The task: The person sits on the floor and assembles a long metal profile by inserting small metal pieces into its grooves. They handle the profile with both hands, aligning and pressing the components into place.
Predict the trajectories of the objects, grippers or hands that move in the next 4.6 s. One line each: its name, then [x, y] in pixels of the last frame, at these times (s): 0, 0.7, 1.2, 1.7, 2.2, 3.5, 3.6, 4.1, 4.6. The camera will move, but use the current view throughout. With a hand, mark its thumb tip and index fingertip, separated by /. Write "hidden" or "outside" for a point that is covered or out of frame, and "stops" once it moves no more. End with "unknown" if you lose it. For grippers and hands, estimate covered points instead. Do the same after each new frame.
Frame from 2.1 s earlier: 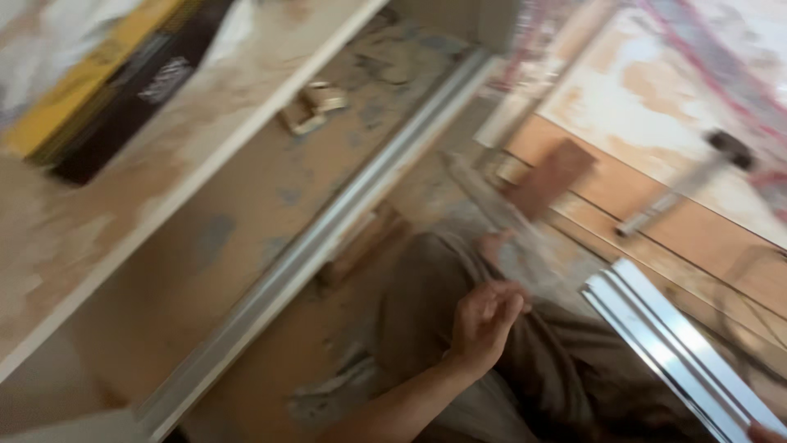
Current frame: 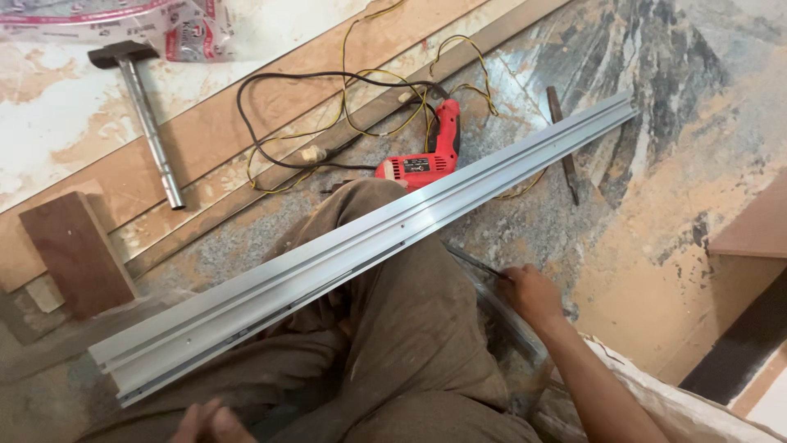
long aluminium track profile: [393, 231] [393, 231] [397, 255] [407, 248] [406, 252] [410, 240] [409, 241] [410, 248] [410, 241]
slim dark grey metal insert strip: [494, 272] [349, 351] outside outside outside [81, 331] [129, 310] [198, 295] [268, 274]
left hand: [219, 410]/[198, 410] [317, 358]/[340, 331] outside outside outside outside/[27, 334] [24, 340]/[74, 312] outside [74, 309]/[119, 283]
right hand: [500, 285]/[504, 276] [379, 359]/[350, 344] [367, 275]/[372, 249] [379, 282]/[382, 267] [372, 291]/[375, 274] [375, 265]/[365, 225] [365, 270]/[363, 225] stops

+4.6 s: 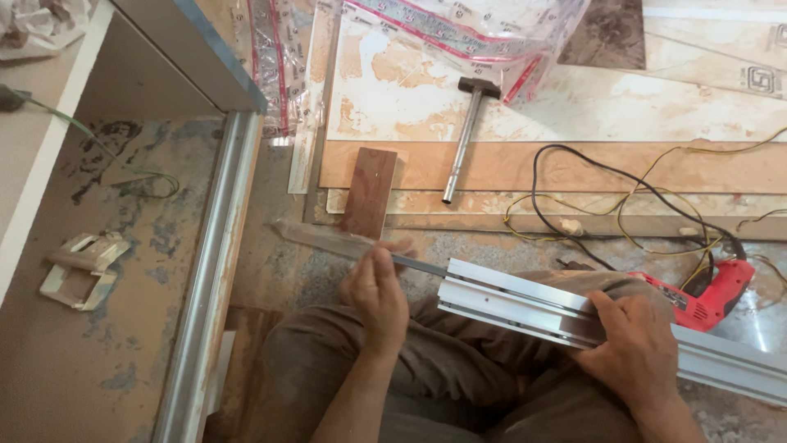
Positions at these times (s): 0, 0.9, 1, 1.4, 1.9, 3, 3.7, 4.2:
long aluminium track profile: [639, 331] [640, 333] [638, 331] [637, 332] [668, 317] [664, 306] [669, 321] [666, 334]
slim dark grey metal insert strip: [510, 293] [565, 309] [566, 309] [568, 310] [547, 293] [544, 289] [568, 297] [576, 303]
left hand: [385, 251]/[408, 247] [456, 287]/[445, 274] [455, 286]/[449, 277] [457, 284]/[455, 279] [432, 283]/[428, 274] [423, 285]/[417, 279] [456, 280]/[445, 270] [467, 282]/[459, 283]
right hand: [566, 333]/[594, 297] [574, 330]/[596, 297] [572, 330]/[595, 297] [570, 331]/[593, 299] [665, 301]/[669, 280] [699, 303]/[698, 297] [711, 326]/[720, 335] [719, 351]/[727, 352]

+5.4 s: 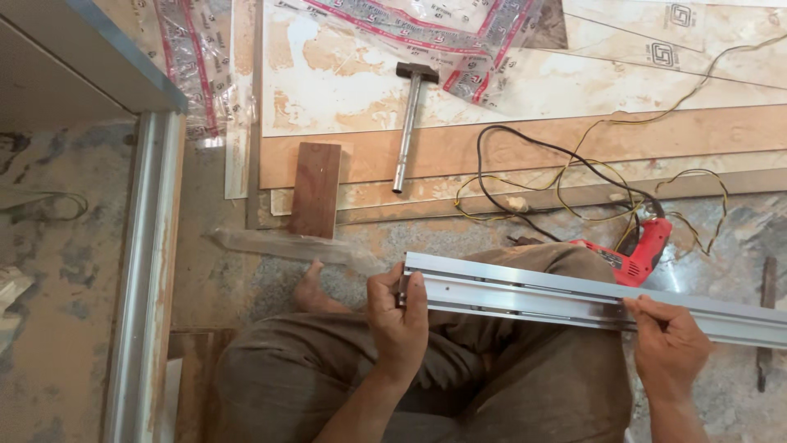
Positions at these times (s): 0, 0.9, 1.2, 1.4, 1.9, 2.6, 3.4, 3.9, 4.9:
long aluminium track profile: [615, 308] [602, 304] [602, 304] [600, 304] [601, 302] [608, 292] [600, 318] [581, 330] [582, 322]
small thin metal hex key: hidden hidden hidden hidden hidden [618, 290] [495, 290] [438, 277] hidden
left hand: [419, 280]/[405, 271] [419, 275]/[411, 270] [418, 274]/[409, 266] [420, 275]/[401, 258] [431, 275]/[426, 268] [438, 277]/[435, 268] [479, 279]/[470, 276] [490, 285]/[483, 281] [481, 292]/[475, 285]
right hand: [636, 302]/[640, 305] [635, 310]/[637, 310] [633, 312]/[638, 314] [632, 314]/[637, 314] [625, 306]/[630, 307] [630, 288]/[633, 281] [516, 288]/[514, 279] [449, 286]/[445, 269] [450, 288]/[443, 276]

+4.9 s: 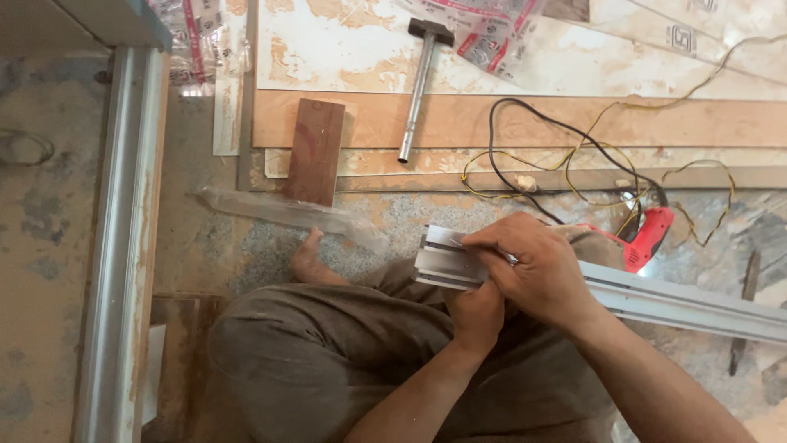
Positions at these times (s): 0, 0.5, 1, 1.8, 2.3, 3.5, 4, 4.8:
left hand: [500, 260]/[493, 253] [497, 264]/[485, 250] [508, 264]/[497, 252] [504, 259]/[491, 246] [518, 262]/[500, 246] stops
right hand: [476, 253]/[470, 240] [470, 262]/[457, 249] [467, 257]/[466, 245] [456, 250]/[462, 245] [476, 269]/[453, 243] [462, 317]/[447, 302] [443, 302]/[443, 304] [457, 317]/[459, 311]

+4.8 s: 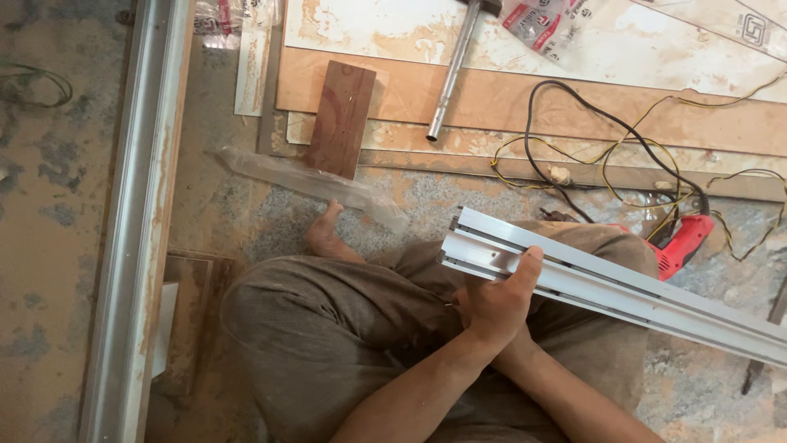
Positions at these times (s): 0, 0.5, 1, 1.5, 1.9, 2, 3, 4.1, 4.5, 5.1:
long aluminium track profile: [633, 298] [636, 302] [641, 301] [640, 309] [650, 302] [646, 309] [650, 317] [644, 285] [635, 276] [644, 267]
small thin metal hex key: hidden hidden hidden hidden hidden hidden [502, 217] hidden hidden [662, 274]
left hand: [533, 255]/[517, 254] [531, 255]/[528, 259] [545, 270]/[538, 253] [556, 273]/[550, 238] [550, 264]/[537, 232] [540, 253]/[525, 227] [535, 251]/[531, 246] [513, 241]/[509, 237] [500, 244]/[495, 239] [483, 247]/[482, 242]
right hand: [461, 304]/[464, 298] [510, 363]/[498, 345] [465, 315]/[447, 285] [448, 312]/[432, 283] [460, 318]/[429, 284] [475, 289]/[458, 257] [513, 228]/[512, 214] [695, 306]/[692, 289] [683, 281]/[687, 280] [672, 279]/[680, 281]

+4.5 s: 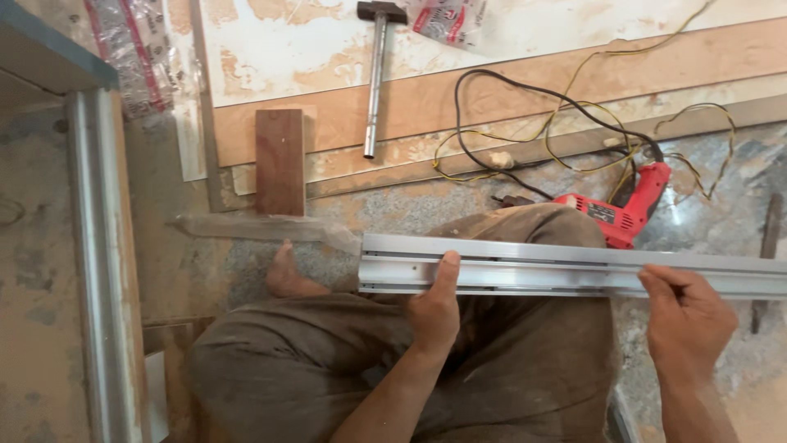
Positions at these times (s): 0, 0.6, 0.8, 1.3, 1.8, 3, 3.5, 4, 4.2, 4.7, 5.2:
long aluminium track profile: [590, 273] [599, 263] [597, 263] [585, 278] [592, 293] [597, 292] [600, 311] [573, 324] [572, 330] [580, 323] [565, 317]
small thin metal hex key: hidden [624, 264] [611, 260] [618, 274] [625, 288] [634, 288] hidden hidden hidden [383, 247] [396, 243]
left hand: [449, 259]/[447, 253] [437, 262]/[438, 257] [439, 259]/[442, 253] [469, 253]/[468, 248] [473, 263]/[472, 265] [471, 262]/[473, 266] [479, 257]/[480, 259] [483, 247]/[478, 256] [478, 251]/[472, 249] [487, 244]/[480, 243] [475, 250]/[468, 243]
right hand: [645, 269]/[649, 268] [635, 268]/[642, 270] [617, 271]/[625, 269] [632, 286]/[638, 290] [642, 297]/[650, 306] [654, 298]/[654, 298] [470, 259]/[463, 249] [411, 259]/[390, 252] [410, 258]/[389, 252] [402, 254]/[383, 228] [420, 251]/[394, 233]

